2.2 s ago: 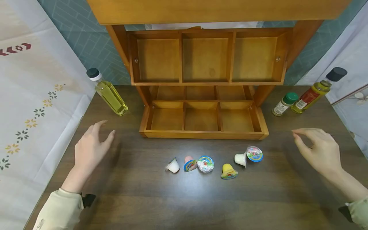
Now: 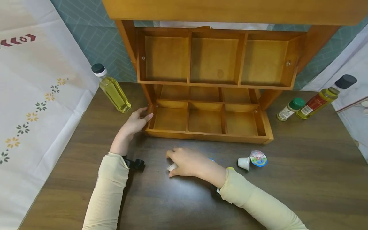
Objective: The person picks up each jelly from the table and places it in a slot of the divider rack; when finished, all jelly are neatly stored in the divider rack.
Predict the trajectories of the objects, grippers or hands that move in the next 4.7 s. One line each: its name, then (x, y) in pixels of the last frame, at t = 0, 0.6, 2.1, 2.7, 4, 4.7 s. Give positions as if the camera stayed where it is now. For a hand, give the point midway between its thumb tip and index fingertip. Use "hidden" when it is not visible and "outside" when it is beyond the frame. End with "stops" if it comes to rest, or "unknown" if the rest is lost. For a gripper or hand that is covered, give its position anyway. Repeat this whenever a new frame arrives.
white jelly cup: (172, 167) (171, 159) (163, 116) (161, 112) stops
right hand: (167, 168) (167, 159) (158, 118) (157, 113) (179, 155) (190, 173)

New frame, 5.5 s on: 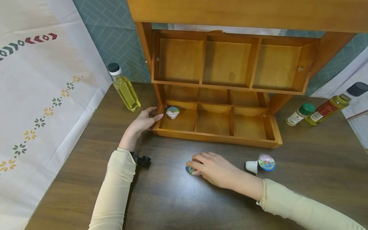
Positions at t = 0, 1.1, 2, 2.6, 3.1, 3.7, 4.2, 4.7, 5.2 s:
pink jelly cup: (193, 169) (194, 150) (179, 122) stops
right hand: (190, 170) (192, 151) (176, 122) (180, 122) (179, 122) (185, 125) (197, 139) (207, 154) (211, 167)

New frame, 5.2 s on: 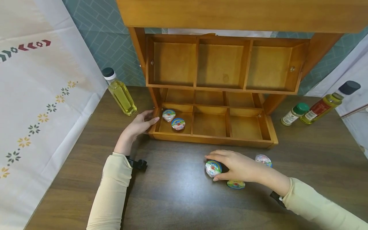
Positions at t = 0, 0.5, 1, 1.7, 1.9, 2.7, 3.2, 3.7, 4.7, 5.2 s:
jelly cup with white, green and blue lid: (213, 169) (213, 168) (213, 167) (215, 150) (212, 137) (205, 118) stops
right hand: (207, 169) (209, 172) (208, 170) (209, 152) (208, 140) (200, 118) (197, 117) (201, 117) (228, 153) (234, 179)

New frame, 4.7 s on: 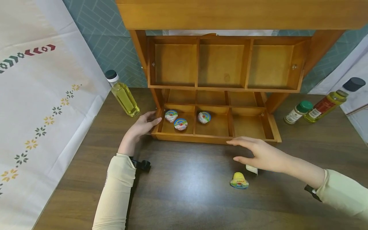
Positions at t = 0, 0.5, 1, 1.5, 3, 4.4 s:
yellow jelly cup: (239, 181) (239, 181) (239, 183) (238, 182) (230, 131) (218, 127)
right hand: (230, 153) (237, 178) (237, 185) (236, 183) (229, 133) (217, 128)

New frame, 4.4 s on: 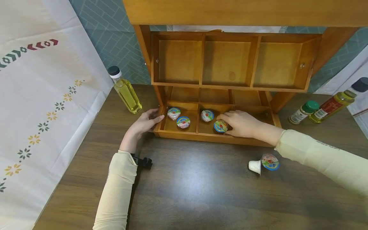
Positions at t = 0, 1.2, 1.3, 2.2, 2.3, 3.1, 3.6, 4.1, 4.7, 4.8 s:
white jelly cup: (255, 167) (255, 167) (255, 167) (255, 167) (257, 168) (257, 169) (260, 164) (264, 148) (262, 126) (259, 125)
right hand: (220, 127) (254, 150) (257, 155) (255, 172) (255, 172) (254, 173) (257, 167) (265, 154) (260, 128) (258, 126)

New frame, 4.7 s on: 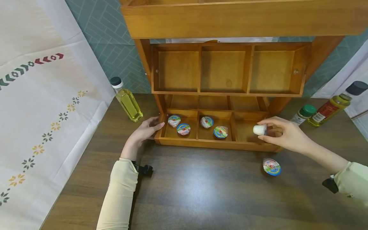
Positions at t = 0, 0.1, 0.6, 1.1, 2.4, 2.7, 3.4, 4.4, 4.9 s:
white jelly cup: (260, 130) (258, 129) (248, 125) (244, 123) stops
jelly cup with pink and blue lid: (271, 167) (271, 167) (271, 167) (271, 167) (271, 167) (271, 167) (271, 167) (272, 164) (273, 155)
right hand: (259, 132) (257, 130) (244, 127) (239, 123) (263, 134) (271, 147) (269, 167) (267, 167) (269, 159)

